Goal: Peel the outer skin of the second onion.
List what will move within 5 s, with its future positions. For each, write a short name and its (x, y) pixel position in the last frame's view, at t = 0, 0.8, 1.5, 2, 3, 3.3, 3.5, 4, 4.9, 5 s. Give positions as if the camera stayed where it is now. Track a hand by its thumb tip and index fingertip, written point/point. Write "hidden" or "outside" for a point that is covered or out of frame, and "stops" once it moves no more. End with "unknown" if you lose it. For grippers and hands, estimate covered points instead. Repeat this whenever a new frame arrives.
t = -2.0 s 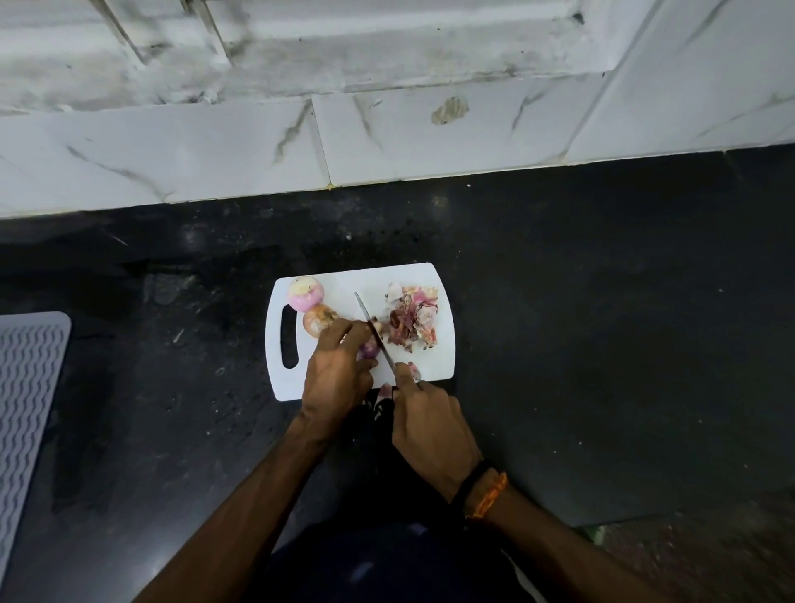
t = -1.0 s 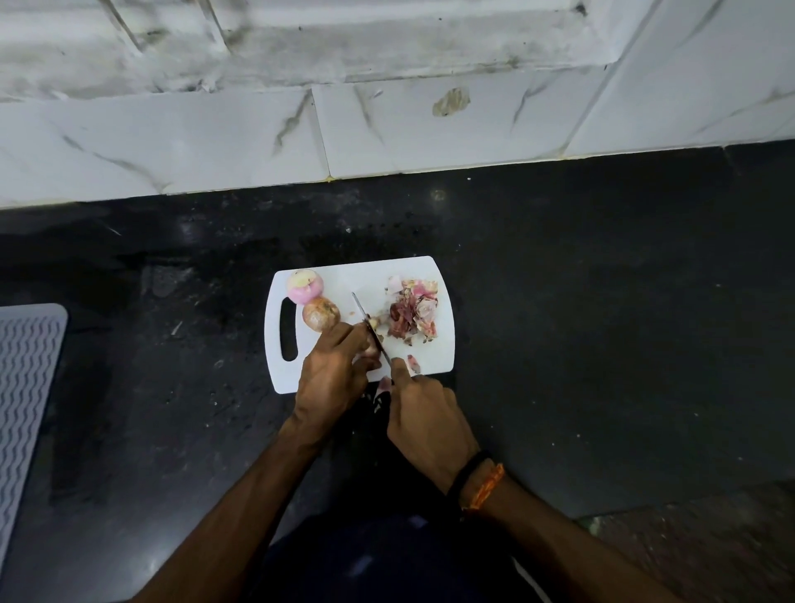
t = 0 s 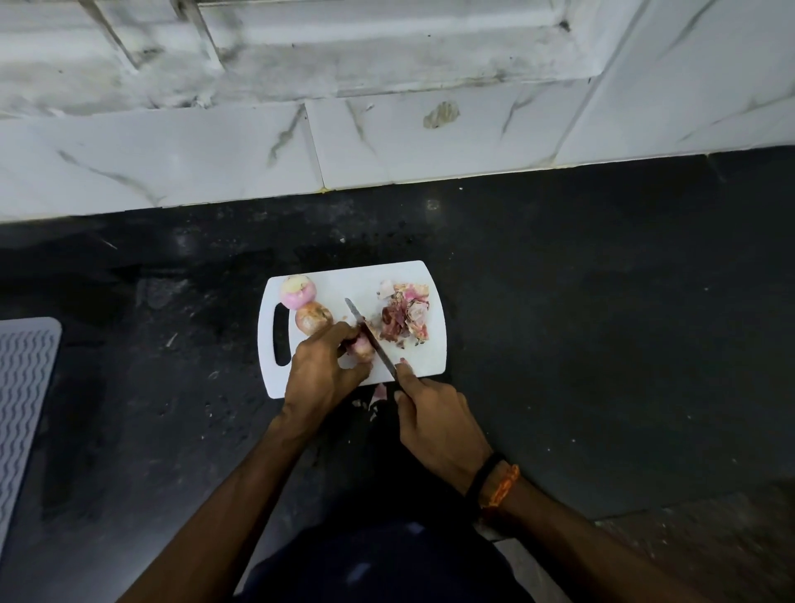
small purple onion: (359, 348) (357, 345) (347, 329) (337, 322) (340, 309) (344, 309) (336, 309) (332, 306) (341, 308) (344, 309)
black-handled kitchen knife: (378, 348) (376, 346) (380, 337) (387, 306) (347, 262) (345, 263) (335, 278) (370, 258) (346, 255) (344, 252)
left hand: (369, 361)/(358, 336) (366, 359)/(349, 345) (362, 345)/(340, 325) (329, 328)/(338, 321) (327, 304)/(353, 306) (330, 301)/(351, 303) (323, 296)/(342, 302) (313, 305)/(337, 302) (326, 307)/(342, 304) (327, 307)/(346, 305)
right hand: (397, 387)/(394, 353) (400, 398)/(400, 360) (404, 382)/(401, 352) (399, 355)/(400, 323) (351, 307)/(375, 308) (365, 292)/(395, 311) (361, 305)/(384, 315) (392, 298)/(413, 312) (353, 322)/(371, 299) (344, 322)/(368, 296)

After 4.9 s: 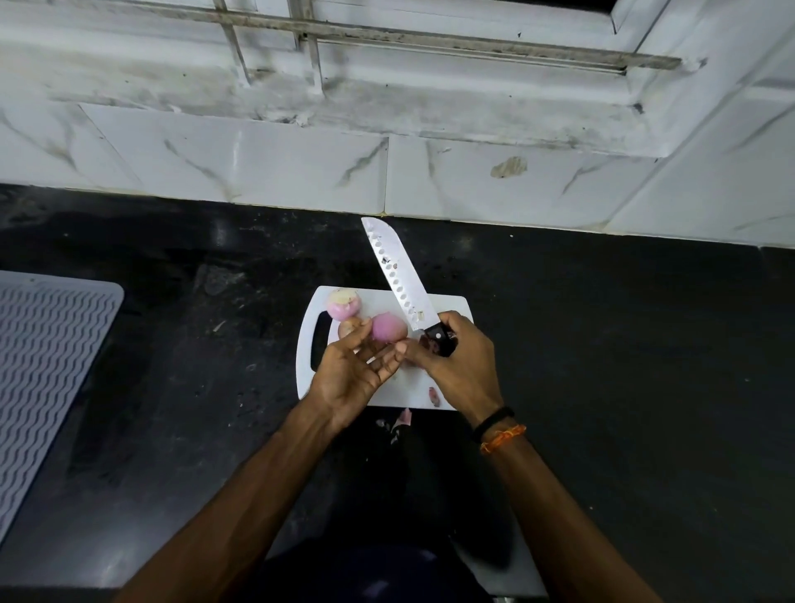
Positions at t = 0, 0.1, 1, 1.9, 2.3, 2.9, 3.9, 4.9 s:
small purple onion: (388, 328) (390, 330) (384, 331) (393, 322) (410, 319) (406, 324) (391, 326) (400, 325)
black-handled kitchen knife: (405, 281) (404, 277) (395, 297) (413, 290) (429, 280) (416, 282) (402, 310) (407, 289)
left hand: (375, 325)/(389, 325) (376, 325)/(392, 326) (377, 314)/(399, 327) (377, 313)/(401, 325) (405, 320)/(403, 310) (407, 327)/(406, 311) (384, 312)/(394, 307) (391, 319)/(402, 307)
right hand: (400, 345)/(419, 326) (392, 343)/(417, 323) (428, 321)/(431, 334) (436, 325)/(445, 339) (444, 326)/(446, 325) (428, 325)/(440, 331) (421, 341)/(438, 337) (423, 325)/(430, 334)

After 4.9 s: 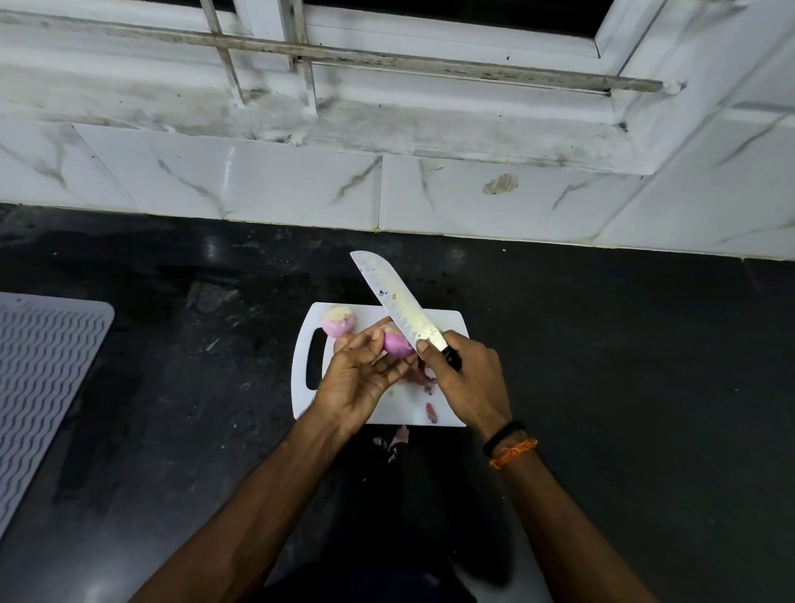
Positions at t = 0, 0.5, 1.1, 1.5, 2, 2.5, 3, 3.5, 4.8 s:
small purple onion: (396, 342) (400, 350) (391, 355) (401, 357) (402, 354) (406, 359) (393, 349) (394, 345) (402, 353)
black-handled kitchen knife: (404, 306) (398, 301) (394, 329) (405, 319) (405, 314) (400, 319) (407, 331) (411, 317) (406, 315)
left hand: (387, 337)/(398, 324) (389, 340)/(397, 335) (382, 342)/(389, 340) (393, 347)/(398, 340) (395, 346)/(401, 342) (401, 346)/(404, 344) (389, 337)/(394, 337) (389, 347)/(381, 325) (393, 348)/(397, 347)
right hand: (420, 342)/(426, 351) (415, 336)/(443, 366) (417, 356)/(430, 361) (421, 352)/(431, 352) (410, 351)/(431, 339) (418, 349)/(439, 349) (419, 361)/(435, 371) (414, 361)/(432, 343) (421, 346)/(434, 352)

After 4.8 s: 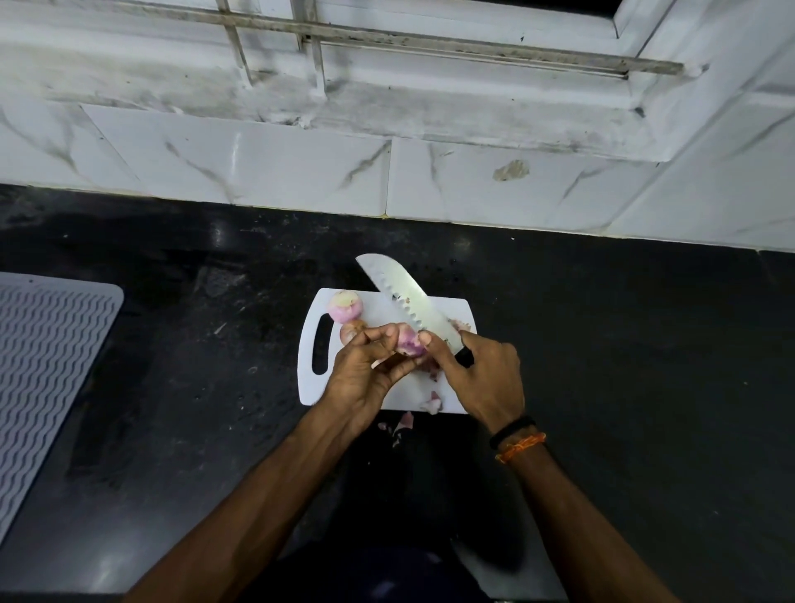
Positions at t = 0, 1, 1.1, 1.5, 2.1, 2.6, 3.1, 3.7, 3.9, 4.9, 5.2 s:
small purple onion: (409, 339) (401, 321) (401, 323) (398, 326) (400, 330) (400, 331) (404, 333) (397, 325) (395, 326) (399, 331) (382, 331)
black-handled kitchen knife: (414, 301) (434, 306) (430, 302) (417, 299) (413, 291) (415, 292) (409, 294) (418, 301) (410, 300) (411, 298) (396, 311)
left hand: (399, 334)/(404, 333) (387, 319)/(388, 310) (388, 322)/(387, 309) (397, 343)/(387, 310) (404, 340)/(402, 316) (404, 342)/(400, 315) (391, 330)/(398, 321) (381, 322)/(392, 313) (377, 323)/(388, 313) (385, 327)/(389, 317) (385, 331)/(385, 310)
right hand: (428, 332)/(441, 338) (438, 343)/(453, 365) (435, 340)/(447, 357) (430, 331)/(439, 339) (430, 321)/(434, 343) (427, 327)/(440, 334) (421, 326)/(435, 335) (431, 330)/(446, 354) (425, 330)/(442, 348) (418, 326)/(442, 335) (407, 341)/(433, 372)

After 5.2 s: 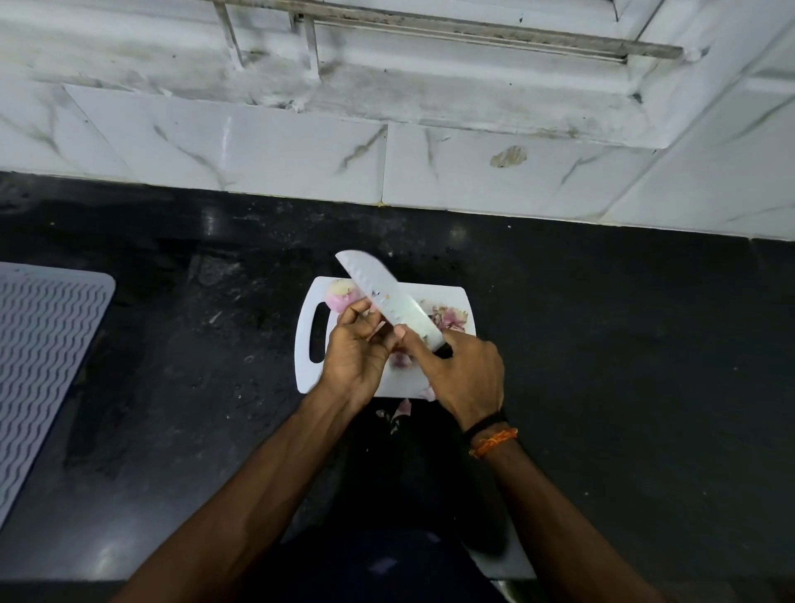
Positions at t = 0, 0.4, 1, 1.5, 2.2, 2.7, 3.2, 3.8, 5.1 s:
small purple onion: (379, 320) (396, 311) (394, 314) (394, 305) (397, 314) (391, 305) stops
black-handled kitchen knife: (393, 300) (417, 283) (405, 283) (419, 280) (406, 281) (413, 280) (408, 285) (405, 282) (401, 286)
right hand: (404, 329)/(430, 360) (427, 316)/(442, 333) (412, 312)/(438, 340) (430, 315)/(444, 323) (418, 312)/(436, 327) (423, 315)/(434, 326) (426, 311)/(439, 326) (423, 311)/(438, 336) (420, 310)/(432, 335)

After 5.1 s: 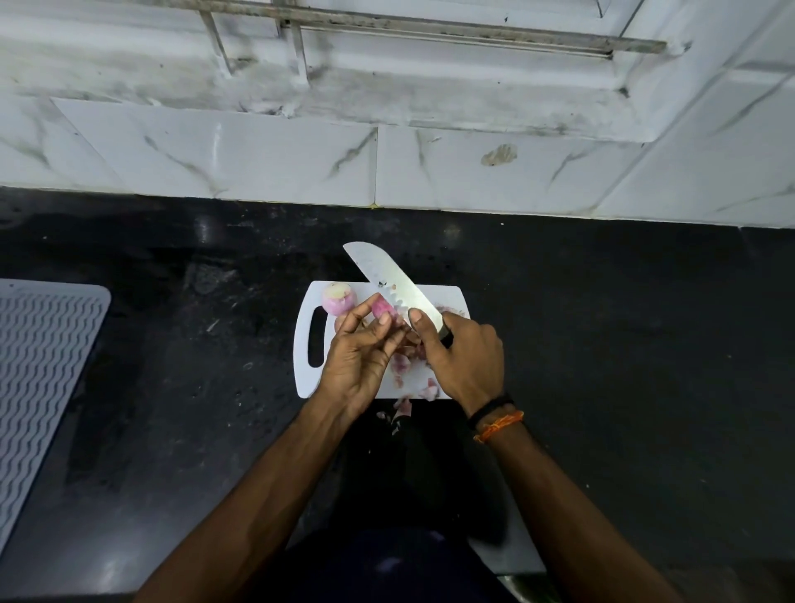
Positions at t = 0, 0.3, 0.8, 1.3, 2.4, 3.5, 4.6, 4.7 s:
small purple onion: (386, 311) (390, 310) (388, 313) (383, 335) (386, 312) stops
black-handled kitchen knife: (397, 287) (410, 278) (403, 281) (387, 308) (404, 288) (413, 282) (397, 285) (397, 282)
left hand: (389, 320)/(386, 296) (388, 318)/(386, 298) (390, 314)/(391, 306) (381, 316)/(382, 300) (384, 317)/(377, 295) (375, 310)/(377, 303) (380, 311)/(382, 307) (383, 310)/(385, 306)
right hand: (418, 311)/(430, 334) (426, 306)/(452, 344) (411, 308)/(448, 344) (400, 330)/(422, 351) (420, 310)/(443, 344) (420, 309)/(443, 345) (408, 312)/(431, 330) (407, 311)/(436, 339)

